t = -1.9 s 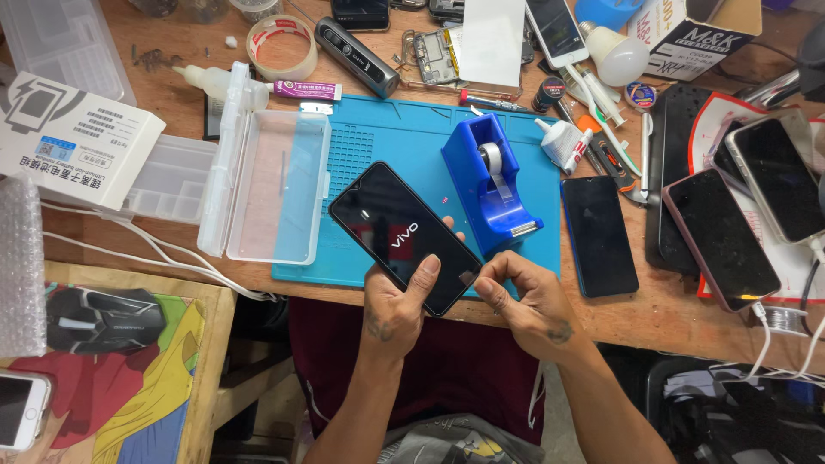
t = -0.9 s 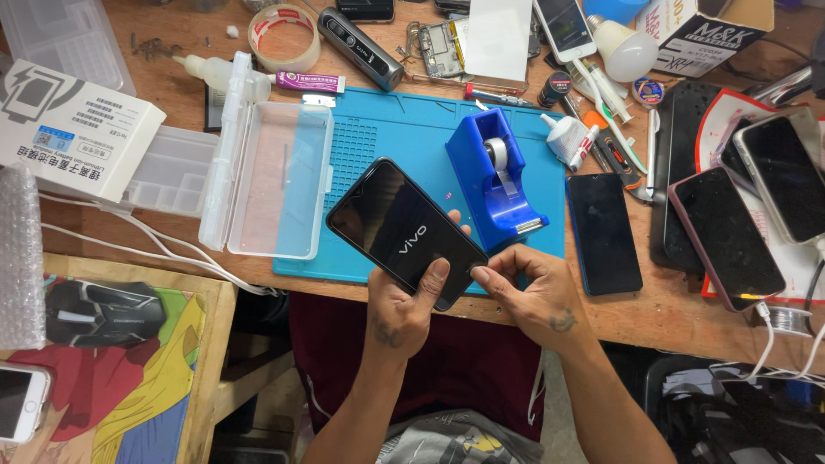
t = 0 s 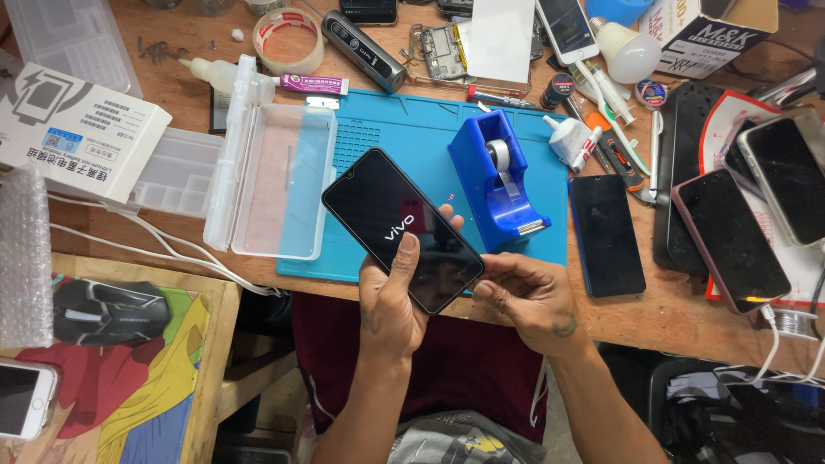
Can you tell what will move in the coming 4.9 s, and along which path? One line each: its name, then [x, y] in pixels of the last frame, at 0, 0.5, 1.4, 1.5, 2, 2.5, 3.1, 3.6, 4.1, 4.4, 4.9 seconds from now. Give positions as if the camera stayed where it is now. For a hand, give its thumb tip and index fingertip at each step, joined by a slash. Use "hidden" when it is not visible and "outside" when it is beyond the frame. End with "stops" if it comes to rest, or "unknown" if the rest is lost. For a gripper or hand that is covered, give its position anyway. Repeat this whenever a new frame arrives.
black vivo smartphone: [402, 231] [421, 251] [405, 249] [408, 251] [432, 263] [396, 231] [396, 223] [398, 228] [420, 230] stops
left hand: [408, 235]/[426, 208] [422, 255]/[438, 221] [419, 259]/[427, 228] [425, 263]/[431, 231] [449, 279]/[467, 256] [404, 236]/[420, 215] [385, 229]/[416, 207] [386, 229]/[419, 207] [461, 273]/[443, 213] [433, 258]/[436, 212] [426, 256]/[442, 223]
right hand: [483, 288]/[478, 261] [489, 296]/[490, 274] [481, 326]/[475, 315] [475, 307]/[475, 312] [481, 307]/[483, 320] [562, 225]/[559, 209] [551, 240]/[546, 241] [543, 260]/[540, 259] [475, 292]/[479, 303] [474, 292]/[476, 303] [468, 288]/[477, 300]

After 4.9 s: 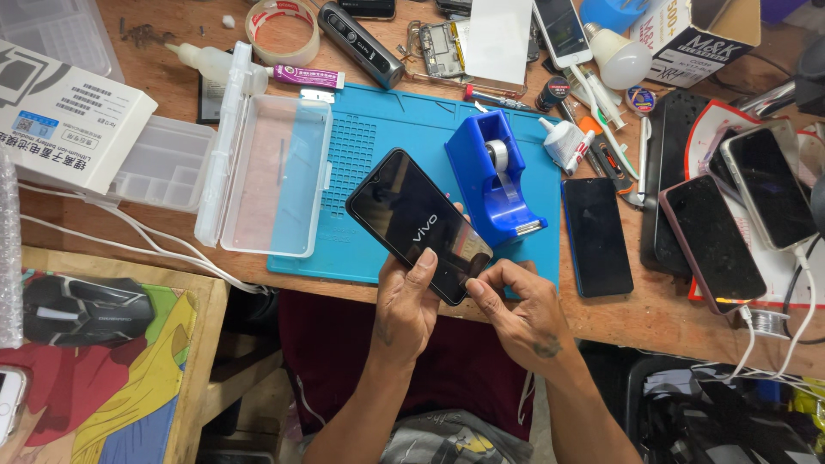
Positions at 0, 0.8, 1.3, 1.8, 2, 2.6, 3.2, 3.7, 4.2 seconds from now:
black vivo smartphone: [420, 227] [419, 235] [410, 229] [446, 256] [473, 267] [408, 259] [480, 293] [365, 217] [368, 225]
left hand: [429, 253]/[444, 220] [434, 259]/[442, 210] [412, 240]/[428, 205] [433, 264]/[454, 227] [448, 256]/[475, 244] [415, 320]/[430, 254] [506, 330]/[518, 318] [401, 220]/[404, 196] [406, 229]/[406, 205]
right hand: [468, 286]/[477, 298] [474, 287]/[482, 267] [480, 298]/[480, 278] [498, 315]/[495, 290] [497, 282]/[508, 280] [481, 266]/[467, 270] [491, 220]/[487, 200] [473, 250]/[463, 221] [451, 250]/[452, 225]

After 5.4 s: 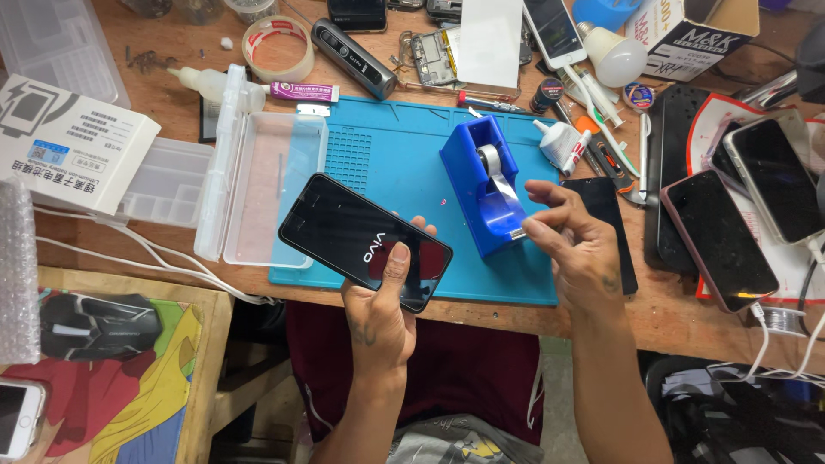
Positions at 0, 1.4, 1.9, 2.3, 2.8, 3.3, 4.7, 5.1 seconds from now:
black vivo smartphone: [366, 242] [388, 243] [388, 243] [391, 247] [396, 253] [392, 251] [397, 260] [413, 253]
left hand: [403, 246]/[404, 224] [433, 260]/[427, 224] [437, 262]/[435, 226] [444, 271]/[434, 230] [447, 274]/[446, 239] [430, 271]/[430, 232] [435, 278]/[449, 260] [431, 279]/[455, 251]
right hand: [531, 231]/[530, 228] [484, 291]/[483, 297] [478, 279]/[482, 287] [472, 278]/[484, 286] [480, 289]/[481, 273] [491, 310]/[484, 280] [505, 305]/[486, 296] [478, 295]/[468, 298]

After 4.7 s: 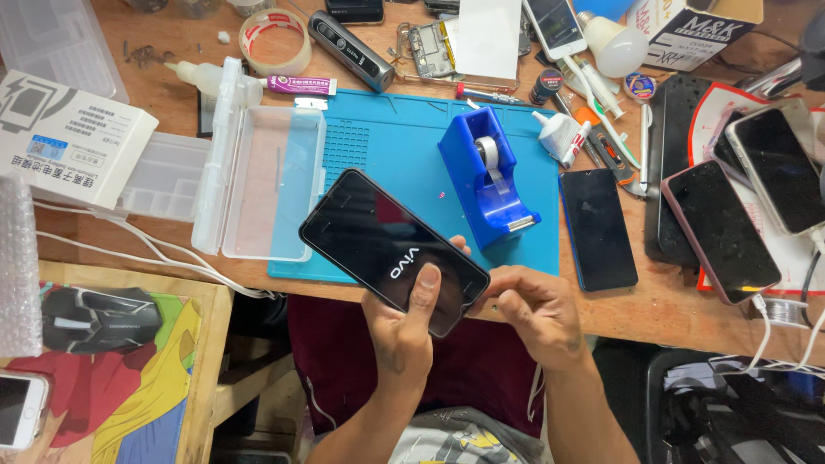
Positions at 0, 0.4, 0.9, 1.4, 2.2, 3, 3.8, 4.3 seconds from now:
black vivo smartphone: [394, 253] [411, 247] [373, 238] [382, 232] [395, 226] [403, 231] [406, 242] [399, 241]
left hand: [432, 270]/[446, 253] [428, 272]/[452, 244] [401, 265]/[398, 221] [407, 256]/[407, 217] [423, 253]/[421, 212] [435, 262]/[432, 218] [437, 276]/[429, 220] [420, 269]/[423, 223]
right hand: [503, 297]/[484, 289] [476, 288]/[466, 292] [559, 224]/[562, 203] [537, 221]/[537, 222] [528, 277]/[528, 275] [459, 295]/[466, 303] [459, 301]/[458, 276] [469, 316]/[465, 287]

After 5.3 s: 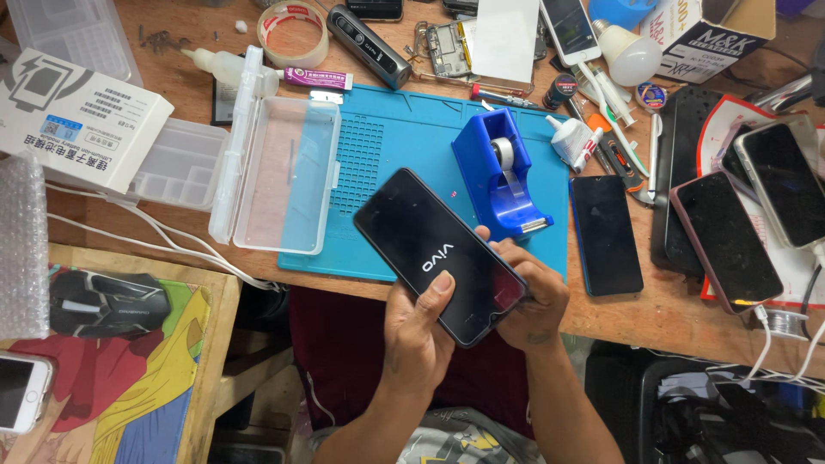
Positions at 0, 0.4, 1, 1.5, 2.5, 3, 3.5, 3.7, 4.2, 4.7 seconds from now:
black vivo smartphone: [441, 256] [402, 240] [398, 259] [399, 265] [408, 256] [412, 258] [398, 254] stops
left hand: [442, 281]/[454, 245] [435, 269]/[439, 226] [441, 278]/[437, 258] [449, 277]/[448, 265] [438, 264]/[439, 251] [447, 270]/[447, 259] [436, 264]/[440, 254] [439, 272]/[439, 256] [434, 274]/[435, 258] [436, 266]/[436, 253]
right hand: [470, 288]/[489, 288] [460, 302]/[475, 252] [474, 305]/[479, 272] [490, 290]/[486, 292] [600, 267]/[565, 299] [555, 214]/[545, 204] [560, 319]/[509, 314] [516, 353]/[488, 299] [563, 222]/[557, 208] [554, 237]/[548, 242]

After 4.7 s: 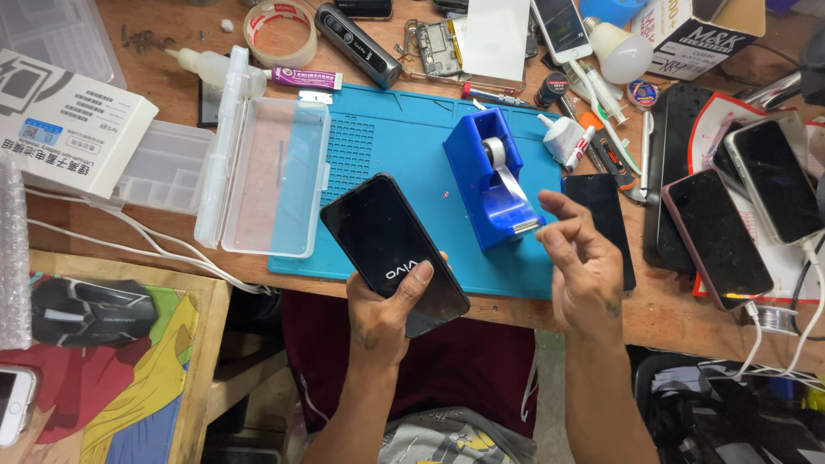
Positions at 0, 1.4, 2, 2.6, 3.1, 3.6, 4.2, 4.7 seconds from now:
black vivo smartphone: [394, 255] [437, 261] [435, 267] [467, 297] [408, 268] [515, 315] [478, 321] [480, 327]
left hand: [428, 268]/[429, 254] [467, 281]/[461, 279] [467, 295]/[452, 296] [478, 322]/[487, 283] [444, 280]/[438, 280] [352, 342]/[465, 308] [489, 289]/[494, 292] [483, 288]/[492, 289]
right hand: [547, 237]/[542, 242] [472, 321]/[498, 306] [483, 326]/[490, 318] [489, 355]/[512, 334] [480, 317]/[484, 313] [584, 271]/[573, 267] [567, 260]/[523, 242] [530, 250]/[504, 242]

